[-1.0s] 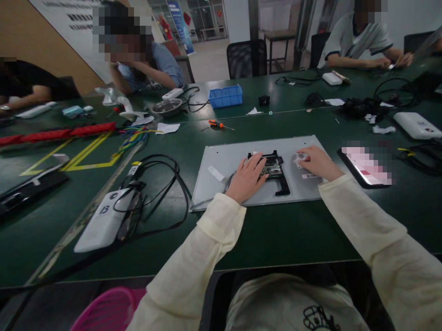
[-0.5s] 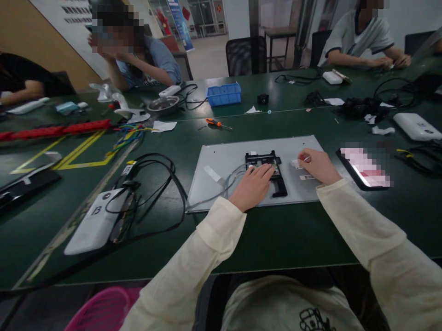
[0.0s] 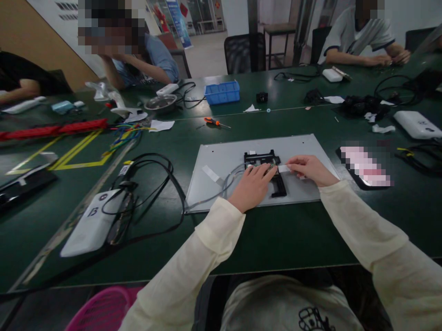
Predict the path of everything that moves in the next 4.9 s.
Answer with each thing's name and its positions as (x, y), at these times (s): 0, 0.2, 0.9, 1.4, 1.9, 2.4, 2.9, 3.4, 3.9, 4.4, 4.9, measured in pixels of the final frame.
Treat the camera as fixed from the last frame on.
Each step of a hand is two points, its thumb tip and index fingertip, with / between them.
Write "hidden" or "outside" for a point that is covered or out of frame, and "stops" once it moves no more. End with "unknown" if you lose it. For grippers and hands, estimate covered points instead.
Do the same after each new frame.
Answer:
long white tape strip: (211, 174) (211, 174) (211, 174) (211, 174) (211, 172) (213, 174) (227, 181) (228, 180) (230, 182) stops
left hand: (266, 182)/(277, 169) (268, 183)/(281, 171) (268, 183)/(280, 173) (262, 187)/(275, 171) (208, 171)/(205, 159) (208, 167)/(210, 166) (221, 173)/(221, 172) (220, 173)/(223, 167) (226, 179)/(229, 178) (228, 181)/(230, 180) (230, 182)/(230, 179)
right hand: (286, 167)/(285, 166) (286, 169)/(284, 169) (285, 173)/(281, 173) (285, 172)/(282, 173) (284, 171)/(279, 171) (283, 173)/(275, 170) (282, 174)/(273, 164) (259, 191)/(247, 177) (243, 198)/(234, 196) (236, 211)/(229, 200) (236, 214)/(231, 198)

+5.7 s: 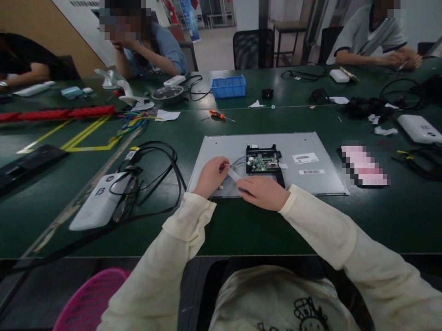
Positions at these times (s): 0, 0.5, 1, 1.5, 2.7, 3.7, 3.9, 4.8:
long white tape strip: (233, 175) (233, 175) hidden hidden hidden (212, 156) stops
small white tape square: (254, 146) (254, 146) (254, 146) (254, 146) (254, 146) (253, 140) (254, 140) (251, 137)
left hand: (228, 167)/(230, 165) (225, 162)/(228, 162) (244, 185)/(241, 177) (241, 182)/(240, 176) (244, 157)/(247, 147) (252, 143)/(254, 128) (251, 143)/(254, 130) (232, 163)/(233, 148)
right hand: (240, 194)/(239, 192) (253, 181)/(247, 177) (290, 165)/(286, 162) (284, 169)/(279, 164) (269, 181)/(260, 168) stops

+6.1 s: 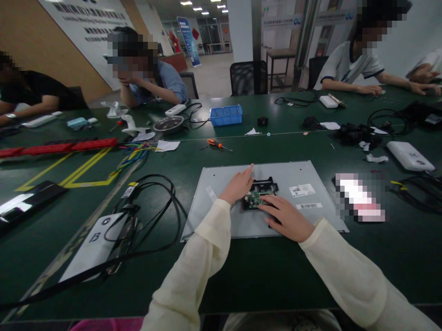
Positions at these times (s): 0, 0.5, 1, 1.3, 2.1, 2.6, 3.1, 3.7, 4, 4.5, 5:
left hand: (252, 178)/(253, 165) (256, 182)/(258, 173) (344, 271)/(333, 266) outside (192, 152)/(209, 175) (186, 149)/(200, 160) (182, 158)/(194, 164) (239, 180)/(242, 178) (245, 176)/(251, 170) (250, 173)/(250, 170) (249, 168)/(248, 170)
right hand: (268, 220)/(258, 208) (269, 217)/(259, 206) (267, 173)/(259, 172) (276, 165)/(271, 166) (214, 317)/(217, 299) outside outside (293, 191)/(291, 184) (299, 190)/(299, 186) (303, 188)/(303, 189) (304, 188)/(302, 190)

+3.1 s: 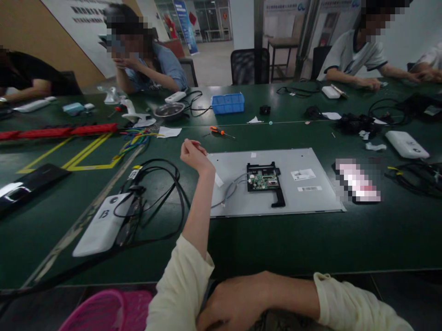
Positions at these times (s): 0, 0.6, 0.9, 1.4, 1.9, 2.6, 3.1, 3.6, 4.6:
short white tape strip: hidden hidden hidden hidden hidden hidden (299, 175) (295, 175) (271, 181)
small white tape square: (253, 154) (253, 154) (253, 154) (253, 154) hidden hidden hidden (253, 163) (255, 164)
left hand: (186, 138)/(198, 145) (241, 162)/(245, 161) (247, 160)/(253, 155) (252, 159)/(252, 156) (251, 152)/(250, 155) (252, 166)/(253, 168) (252, 167)/(253, 171) (256, 162)/(253, 159) (274, 183)/(271, 194)
right hand: outside (294, 173)/(292, 167) (299, 174)/(299, 171) (303, 171)/(302, 174) (303, 171)/(302, 174) (307, 172)/(304, 174) (296, 174)/(293, 173) (292, 175)/(290, 174) (280, 193)/(271, 192)

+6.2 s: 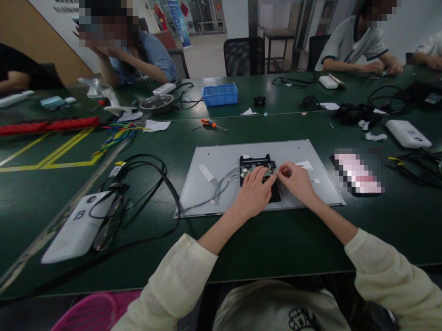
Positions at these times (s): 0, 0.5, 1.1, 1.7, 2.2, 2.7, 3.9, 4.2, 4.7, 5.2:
long white tape strip: (206, 172) (206, 172) (208, 175) (210, 173) (222, 187) stops
left hand: (269, 188)/(276, 177) (269, 189)/(278, 176) (202, 166)/(205, 157) (203, 165)/(204, 163) (222, 178)/(220, 178) (217, 177)/(218, 175) (225, 192)/(219, 184) stops
right hand: (278, 174)/(279, 174) (279, 175)/(275, 175) (279, 175)/(272, 174) (274, 181)/(265, 179) (249, 205)/(240, 188) (229, 222)/(225, 201) (232, 244)/(227, 206) (231, 239)/(228, 207) (235, 234)/(228, 209) (240, 214)/(229, 207)

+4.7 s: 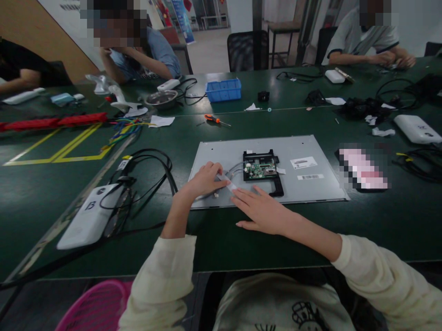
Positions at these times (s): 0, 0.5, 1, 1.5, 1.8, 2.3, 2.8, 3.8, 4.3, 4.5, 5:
long white tape strip: (227, 182) (228, 181) (228, 180) (232, 174) hidden hidden hidden (214, 157) stops
left hand: (227, 183)/(222, 176) (227, 183)/(222, 176) (228, 180)/(223, 175) (235, 174)/(234, 167) (234, 170)/(235, 165) (238, 177)/(238, 169) (232, 168)/(238, 165) unknown
right hand: (237, 225)/(231, 201) (242, 207)/(231, 200) (241, 204)/(232, 197) (238, 201)/(229, 190) (235, 199)/(226, 188) (260, 173)/(254, 168) (274, 166)/(269, 160) (294, 148)/(289, 140) (281, 151)/(283, 142) (274, 154)/(272, 141) (262, 167)/(255, 152)

